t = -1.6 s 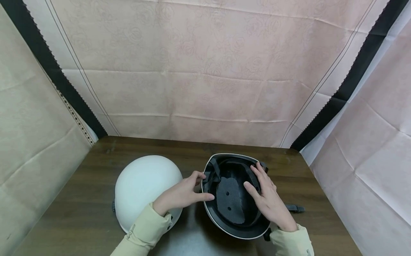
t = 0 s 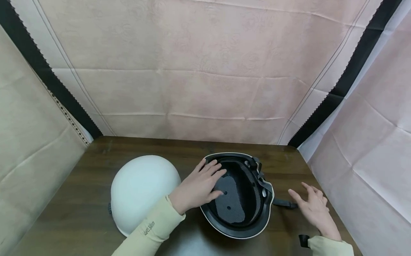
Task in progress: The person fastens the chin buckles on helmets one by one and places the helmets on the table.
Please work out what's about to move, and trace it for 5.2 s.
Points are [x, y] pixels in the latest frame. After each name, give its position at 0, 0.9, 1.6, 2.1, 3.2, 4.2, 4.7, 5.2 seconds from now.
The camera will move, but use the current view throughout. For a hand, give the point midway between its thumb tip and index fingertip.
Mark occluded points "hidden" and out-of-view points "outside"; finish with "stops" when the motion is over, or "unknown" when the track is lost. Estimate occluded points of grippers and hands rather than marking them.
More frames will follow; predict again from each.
left hand: [223, 182] [217, 187] [215, 184] [221, 175] [220, 176] [220, 173] [222, 172] [226, 172]
right hand: [295, 186] [289, 200] [283, 198] [287, 202] [308, 180] [281, 171] [262, 175] [247, 178]

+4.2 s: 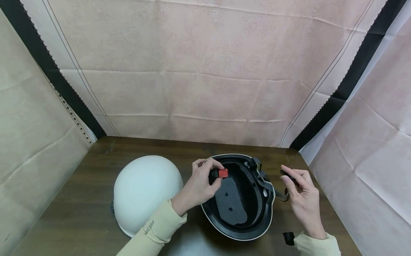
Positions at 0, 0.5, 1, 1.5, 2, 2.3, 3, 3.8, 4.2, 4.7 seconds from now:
left hand: [221, 174] [224, 173] [227, 173] [233, 177] [234, 180] [232, 179] [233, 181] [236, 184] stops
right hand: [282, 173] [263, 177] [248, 179] [243, 181] [239, 182] [239, 185] stops

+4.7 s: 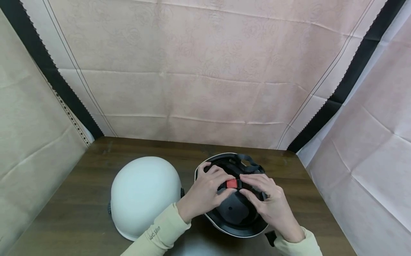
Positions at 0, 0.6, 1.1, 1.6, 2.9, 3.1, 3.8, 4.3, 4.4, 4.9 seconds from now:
left hand: [234, 185] [228, 189] [228, 190] [213, 190] [206, 188] stops
right hand: [240, 187] [251, 183] [258, 182] [266, 183] [270, 184] [271, 183] [271, 182] [270, 184] [270, 183] [267, 182]

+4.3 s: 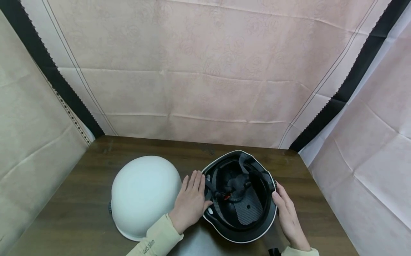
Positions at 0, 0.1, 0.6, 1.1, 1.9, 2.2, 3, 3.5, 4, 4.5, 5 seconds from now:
right hand: [271, 185] [272, 184] [268, 182] [265, 184] [257, 186] stops

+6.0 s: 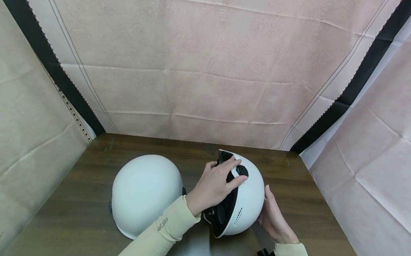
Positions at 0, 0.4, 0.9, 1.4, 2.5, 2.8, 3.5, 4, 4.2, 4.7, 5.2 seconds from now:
right hand: [256, 186] [254, 185] [255, 185] [259, 183] [263, 182] [263, 181] [263, 181] [263, 180] [262, 181] [260, 182] [258, 181]

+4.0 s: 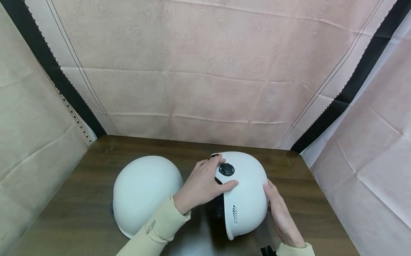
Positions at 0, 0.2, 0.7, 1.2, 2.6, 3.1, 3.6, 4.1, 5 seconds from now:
white helmet with black lining and chin strap: [238, 194] [238, 194] [236, 195] [235, 195] [234, 195] [234, 195] [233, 195] [232, 195] [230, 195]
left hand: [229, 171] [227, 171] [223, 172] [221, 173] [216, 176] [216, 175] [224, 178] [223, 180] [221, 182]
right hand: [263, 180] [262, 180] [260, 181] [258, 181] [257, 185] [257, 186] [256, 185] [256, 186] [252, 185]

